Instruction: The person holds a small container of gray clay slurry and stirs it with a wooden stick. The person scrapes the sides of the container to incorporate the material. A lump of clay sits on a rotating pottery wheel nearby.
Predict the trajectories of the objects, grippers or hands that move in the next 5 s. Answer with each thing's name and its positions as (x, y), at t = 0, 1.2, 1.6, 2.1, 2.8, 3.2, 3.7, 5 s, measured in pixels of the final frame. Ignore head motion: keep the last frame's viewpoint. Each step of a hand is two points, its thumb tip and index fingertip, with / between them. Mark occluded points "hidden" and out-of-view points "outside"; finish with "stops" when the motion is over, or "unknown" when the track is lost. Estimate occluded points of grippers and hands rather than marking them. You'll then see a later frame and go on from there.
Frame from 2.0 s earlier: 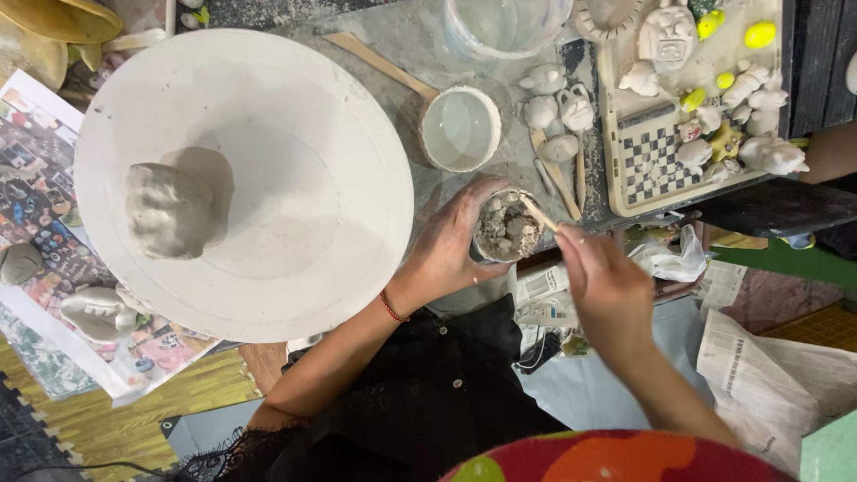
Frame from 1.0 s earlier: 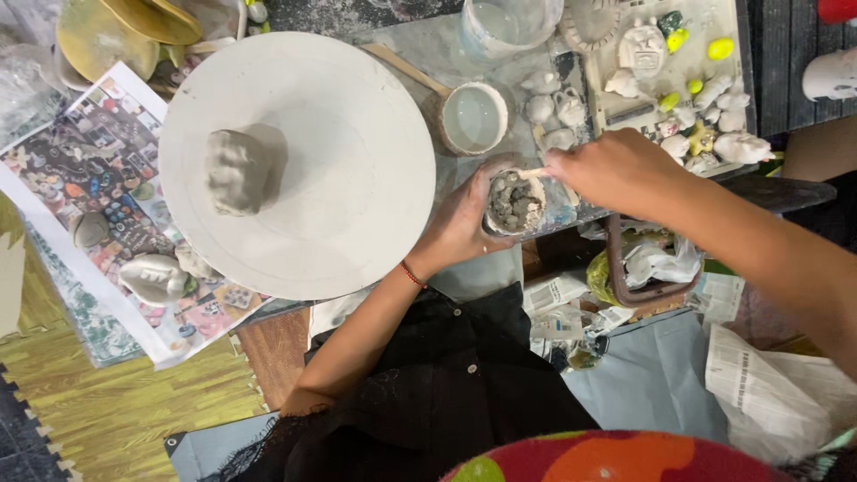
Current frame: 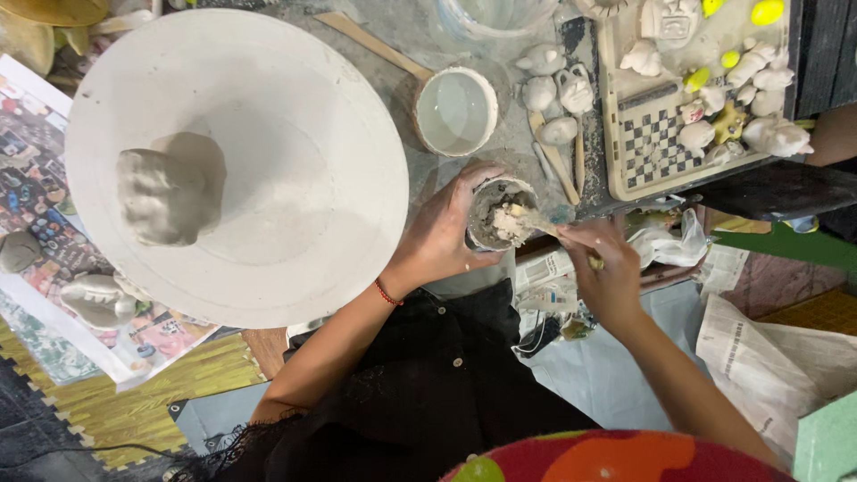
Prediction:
wooden stirring stick: (549, 229) (538, 238) (563, 245) (540, 247) (544, 241) (544, 231) (517, 222) (518, 231)
left hand: (501, 258)/(496, 166) (507, 257)/(493, 169) (507, 256)/(492, 168) (505, 254)/(487, 164) (507, 254)/(478, 166) (508, 255)/(485, 169) stops
right hand: (564, 240)/(564, 232) (561, 250)/(560, 244) (586, 267)/(589, 263) (566, 289)/(566, 266) (570, 253)/(556, 269) (697, 309)/(618, 307) (607, 261)/(565, 270) (624, 274)/(570, 295)

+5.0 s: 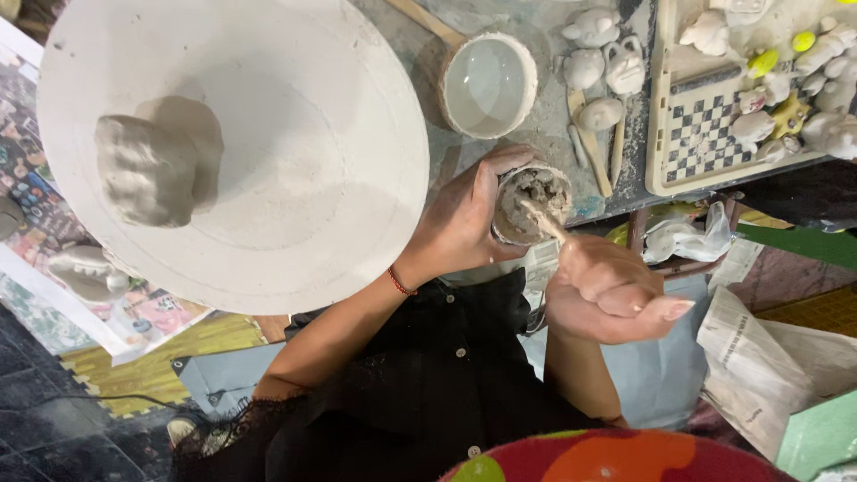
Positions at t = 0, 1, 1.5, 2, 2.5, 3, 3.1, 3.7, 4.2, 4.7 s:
wooden stirring stick: (550, 226) (512, 231) (558, 229) (532, 221) (573, 225) (536, 212) (526, 204) (540, 229) (528, 210) (574, 225)
right hand: (668, 290)/(598, 300) (564, 280)/(532, 282) (675, 302)/(609, 310) (588, 264)/(566, 270) (712, 260)/(635, 290) (621, 250)/(577, 267) (594, 240)/(565, 262) (635, 343)/(564, 316) (619, 236)/(574, 265) (659, 340)/(584, 318)

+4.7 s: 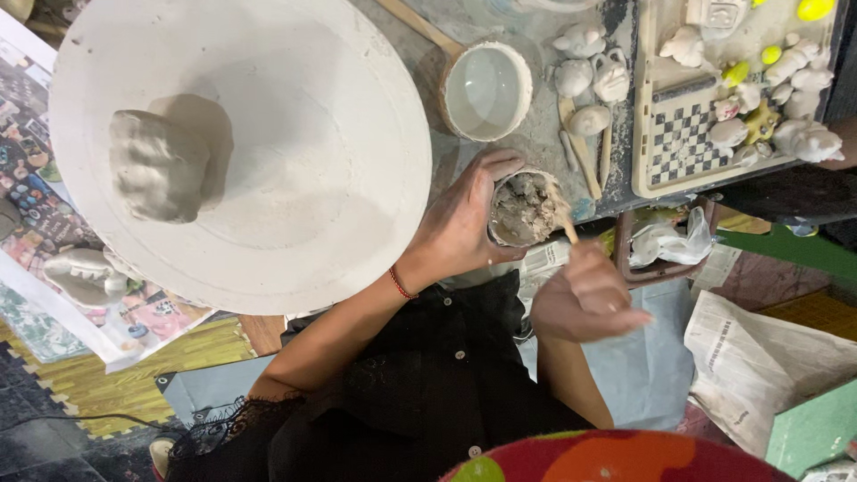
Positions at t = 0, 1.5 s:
wooden stirring stick: (568, 225) (560, 192)
left hand: (526, 256)/(515, 161) (508, 254)/(530, 159)
right hand: (652, 330)/(581, 313) (578, 201)/(583, 188)

